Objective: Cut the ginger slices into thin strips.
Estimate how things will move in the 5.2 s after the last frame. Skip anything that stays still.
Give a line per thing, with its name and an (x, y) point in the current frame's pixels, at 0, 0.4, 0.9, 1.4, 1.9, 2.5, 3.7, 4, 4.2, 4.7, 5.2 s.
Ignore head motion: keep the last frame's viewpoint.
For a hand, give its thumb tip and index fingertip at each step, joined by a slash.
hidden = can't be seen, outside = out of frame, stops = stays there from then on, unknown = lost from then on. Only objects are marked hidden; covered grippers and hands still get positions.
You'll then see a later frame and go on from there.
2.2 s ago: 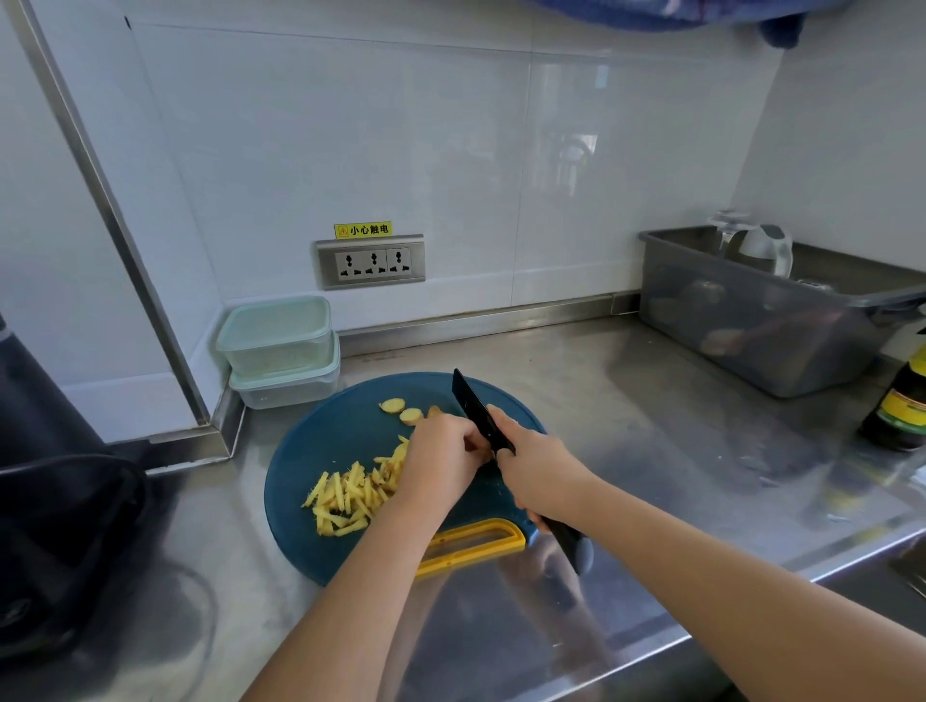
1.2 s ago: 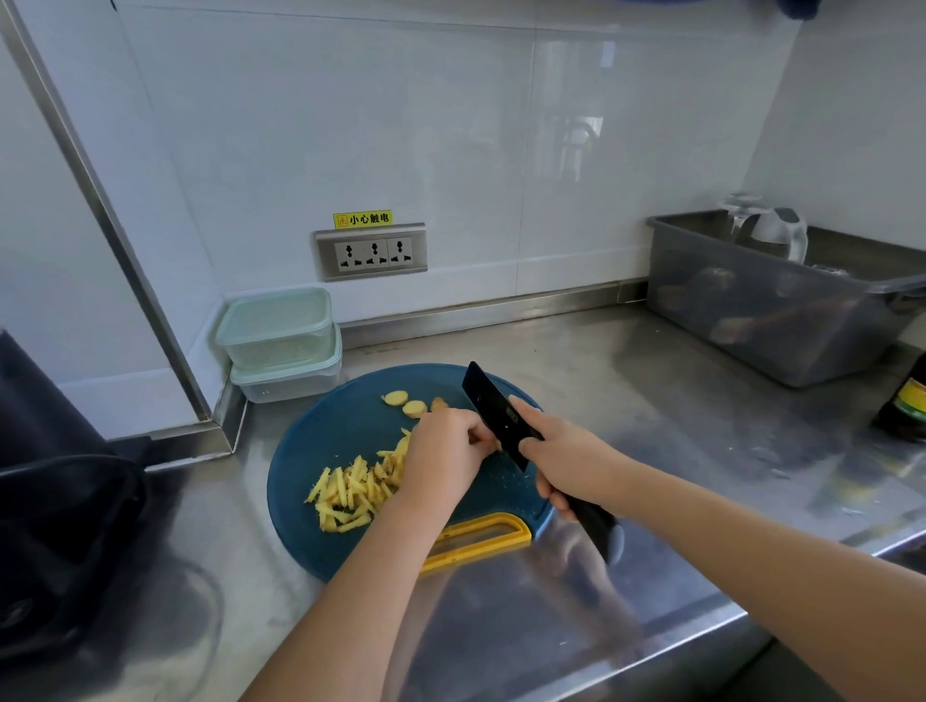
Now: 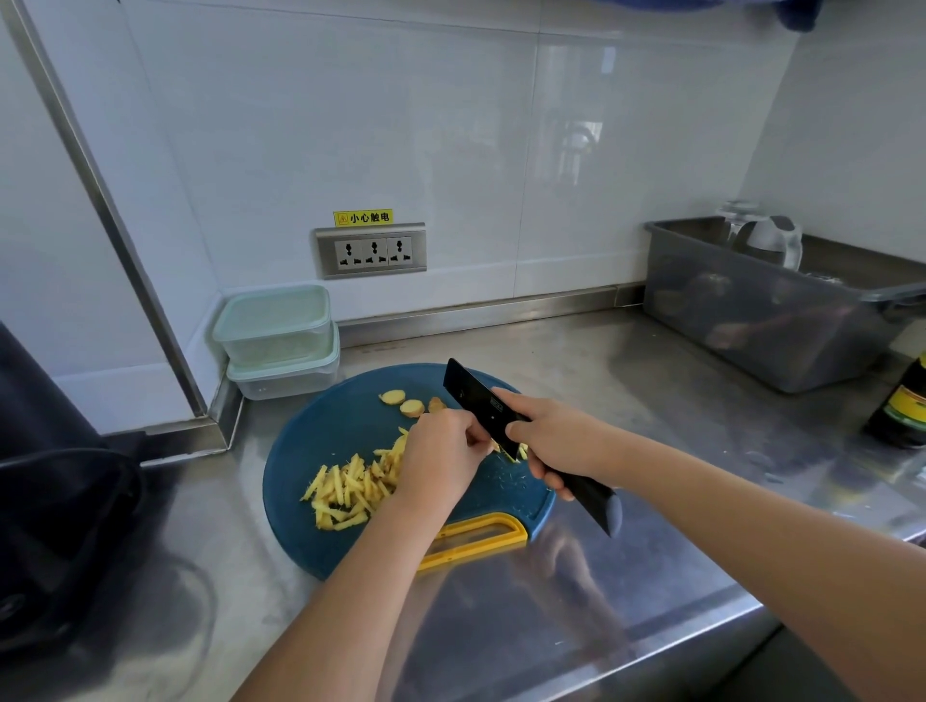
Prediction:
black kitchen knife: (521, 439) (520, 440) (516, 444) (513, 446) (511, 452) (573, 428) (543, 441) (535, 445) (502, 451) (489, 421) (485, 437)
bunch of ginger slices and strips: (506, 450) (504, 451) (490, 448) (486, 449) (499, 444) (515, 438) (432, 465) stops
small ginger strip: hidden hidden hidden hidden hidden (508, 421) (508, 421) (508, 421) (493, 442) hidden hidden
left hand: (491, 433)/(490, 432) (492, 433)/(492, 431) (491, 437)/(493, 429) (486, 436)/(484, 442) (484, 429)/(486, 432) (475, 409)/(482, 402) (358, 380)/(376, 382) (369, 407)/(364, 430) (367, 404)/(369, 418) (453, 443)/(452, 373) (454, 473)/(505, 399)
right hand: (512, 426)/(486, 383) (511, 427)/(484, 383) (509, 432)/(481, 385) (506, 436)/(480, 387) (508, 444)/(484, 394) (562, 413)/(533, 382) (489, 473)/(457, 399) (557, 454)/(531, 394) (525, 478)/(498, 415) (493, 393)/(497, 437) (485, 446)/(497, 407)

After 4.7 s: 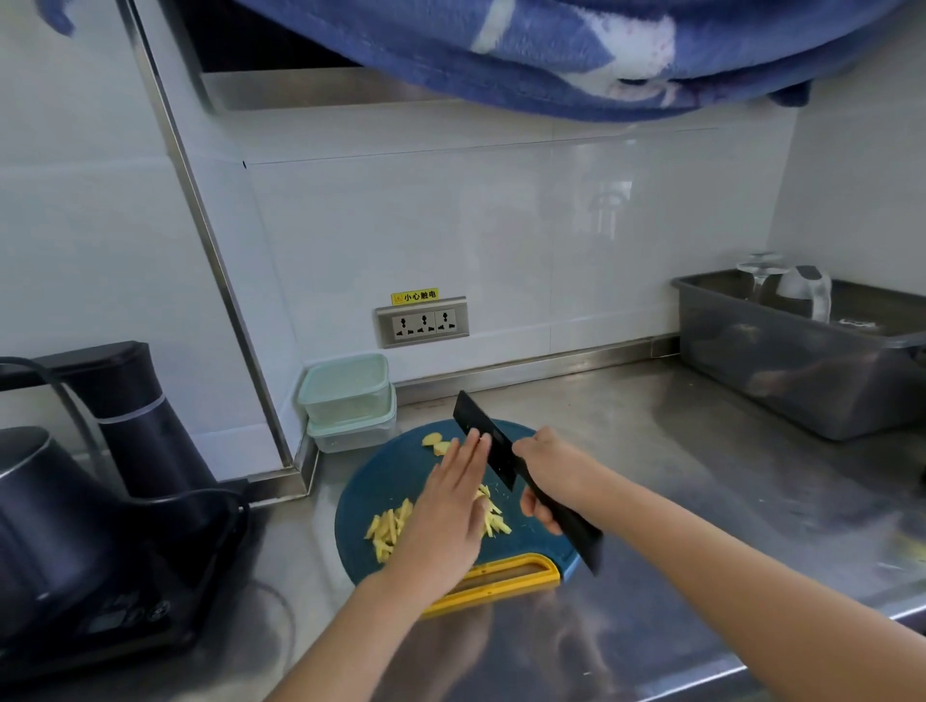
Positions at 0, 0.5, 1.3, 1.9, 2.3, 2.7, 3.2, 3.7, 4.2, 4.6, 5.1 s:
black kitchen knife: (518, 469) (515, 483) (583, 451) (549, 437) (549, 435) (548, 440) (545, 444) (556, 447) (583, 457) stops
round ginger slice: (431, 439) (431, 439) (431, 439) (431, 439) (435, 433) hidden hidden hidden (541, 475) (539, 482) (548, 492)
round ginger slice: (441, 449) (441, 449) (441, 449) (441, 449) (441, 449) (441, 449) (451, 442) (473, 438) (542, 471) (539, 478) (549, 487)
left hand: (488, 488)/(484, 428) (489, 515)/(530, 449) (451, 485)/(447, 463) (417, 440)/(431, 417) (435, 447)/(433, 432) (453, 425)/(449, 422) (452, 444)/(460, 428) (480, 443)/(479, 431) (539, 459)/(539, 453) (556, 488)/(548, 467) (532, 448)/(514, 440)
right hand: (520, 444)/(526, 483) (515, 490)/(524, 457) (592, 463)/(621, 439) (536, 429)/(561, 436) (539, 427)/(564, 434) (539, 442)/(562, 450) (538, 445)/(562, 454) (544, 448)/(567, 457) (573, 456)/(598, 464) (570, 461)/(594, 467) (569, 460)/(591, 471)

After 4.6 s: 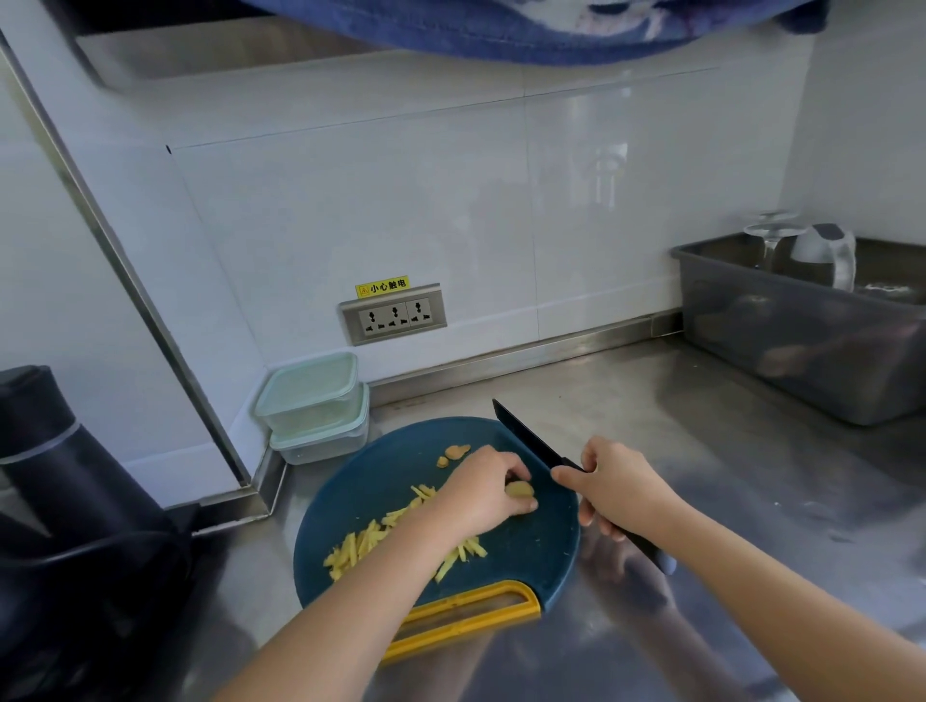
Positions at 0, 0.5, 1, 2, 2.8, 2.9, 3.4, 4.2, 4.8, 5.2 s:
black kitchen knife: (567, 470) (568, 470) (570, 467) (567, 464) (565, 468) (566, 468) (564, 467) (575, 471) (567, 510) (564, 525)
round ginger slice: (519, 494) (531, 504) (531, 504) (531, 504) (531, 504) (531, 504) (531, 504) (523, 518) (520, 516) hidden
round ginger slice: (519, 489) (530, 500) (530, 500) (530, 500) (530, 500) (530, 500) (530, 500) (523, 515) (520, 514) hidden
brown ginger end slice: (457, 452) (463, 452) (469, 452) (535, 497) (535, 497) (535, 497) (535, 497) (522, 509) (518, 508) (521, 515)
small ginger piece: (441, 462) hidden hidden hidden hidden (524, 488) (530, 491) (516, 504) hidden hidden
left hand: (540, 498)/(532, 473) (512, 453)/(493, 444) (473, 460)/(470, 454) (462, 456)/(452, 435) (503, 480)/(507, 468) (523, 485)/(527, 472) (540, 497)/(542, 481) (523, 529)/(546, 494) (525, 517)/(525, 492) (526, 513)/(524, 503)
right hand: (554, 469)/(581, 475) (552, 467)/(578, 479) (554, 463)/(575, 487) (556, 463)/(574, 492) (550, 466)/(570, 489) (550, 467)/(569, 488) (551, 467)/(568, 492) (560, 456)/(590, 490) (557, 475)/(579, 493) (550, 487)/(581, 542)

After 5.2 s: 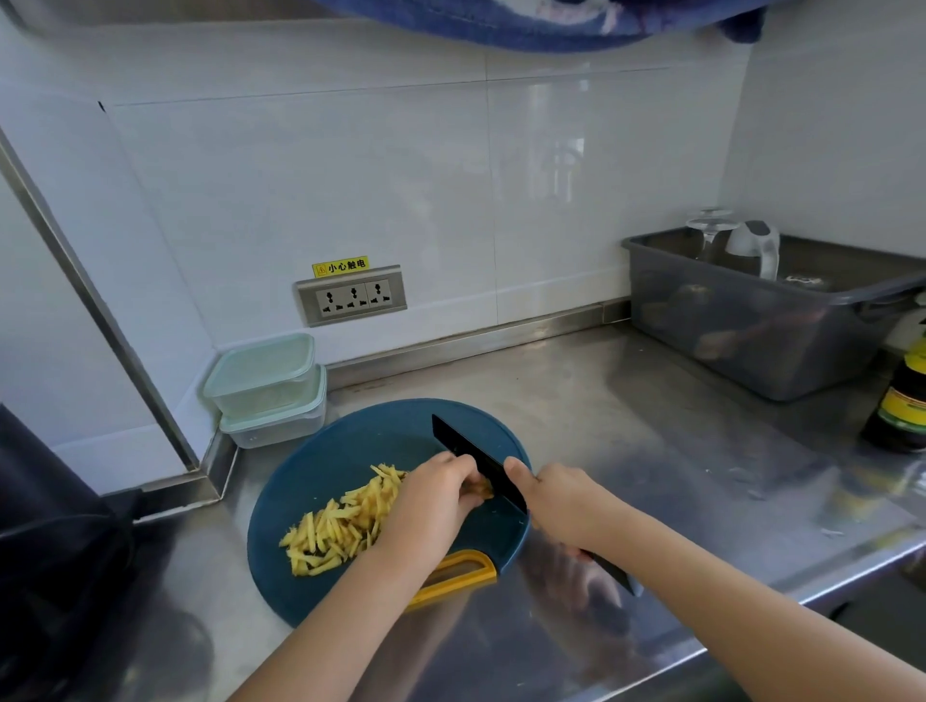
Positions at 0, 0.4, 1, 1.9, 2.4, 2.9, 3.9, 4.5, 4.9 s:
right hand: (508, 459)/(536, 508) (509, 454)/(541, 506) (512, 458)/(528, 491) (507, 444)/(539, 501) (503, 449)/(538, 508) (531, 492)/(529, 443) (504, 454)/(534, 507) (503, 455)/(527, 503) (509, 450)/(539, 505)

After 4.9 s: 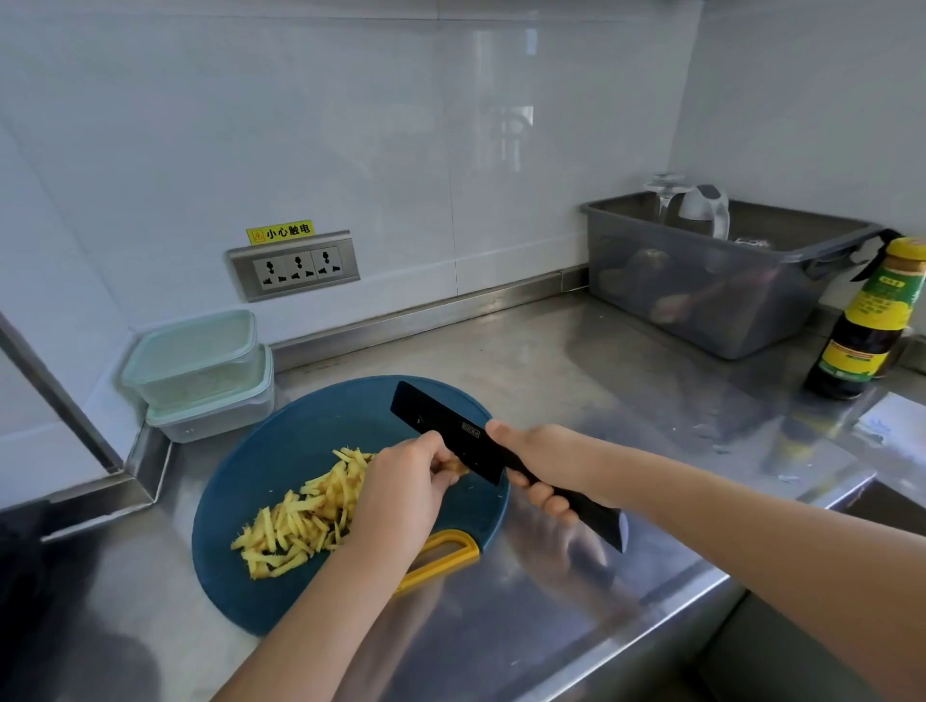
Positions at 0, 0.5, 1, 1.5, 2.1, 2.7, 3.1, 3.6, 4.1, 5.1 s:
right hand: (484, 424)/(519, 479) (475, 425)/(515, 480) (491, 427)/(500, 463) (484, 443)/(505, 484) (475, 424)/(517, 478) (473, 435)/(514, 486) (470, 436)/(508, 480) (475, 438)/(505, 489) (480, 420)/(519, 480) (491, 455)/(495, 477)

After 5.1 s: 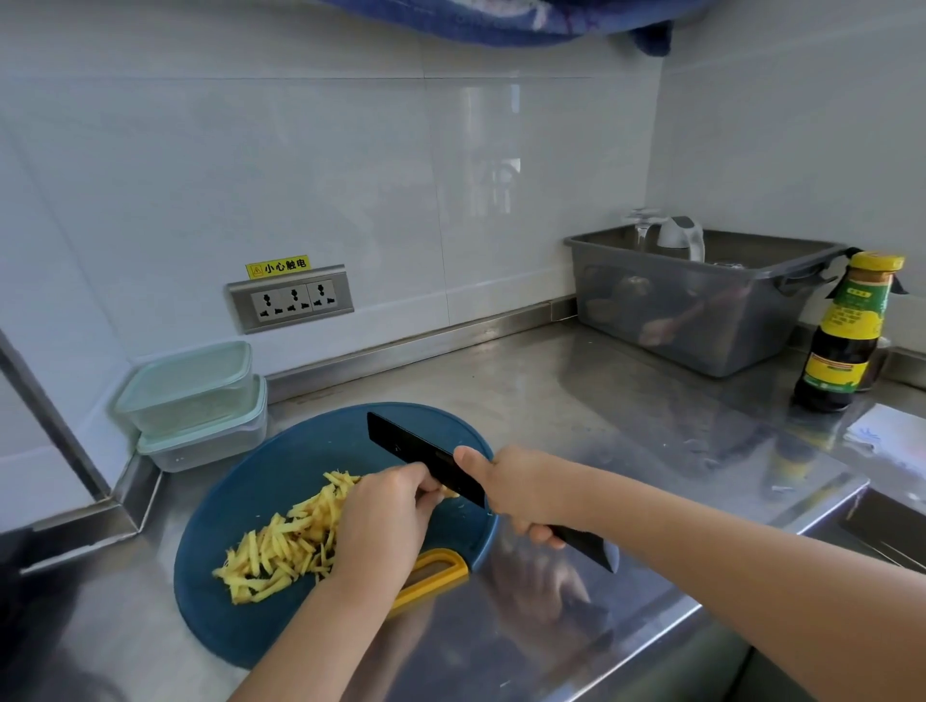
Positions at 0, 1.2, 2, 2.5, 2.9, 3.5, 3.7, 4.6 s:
right hand: (479, 468)/(482, 488) (462, 438)/(499, 496) (455, 450)/(501, 512) (448, 450)/(500, 509) (455, 455)/(500, 517) (449, 480)/(482, 528) (455, 451)/(488, 508) (448, 449)/(482, 502)

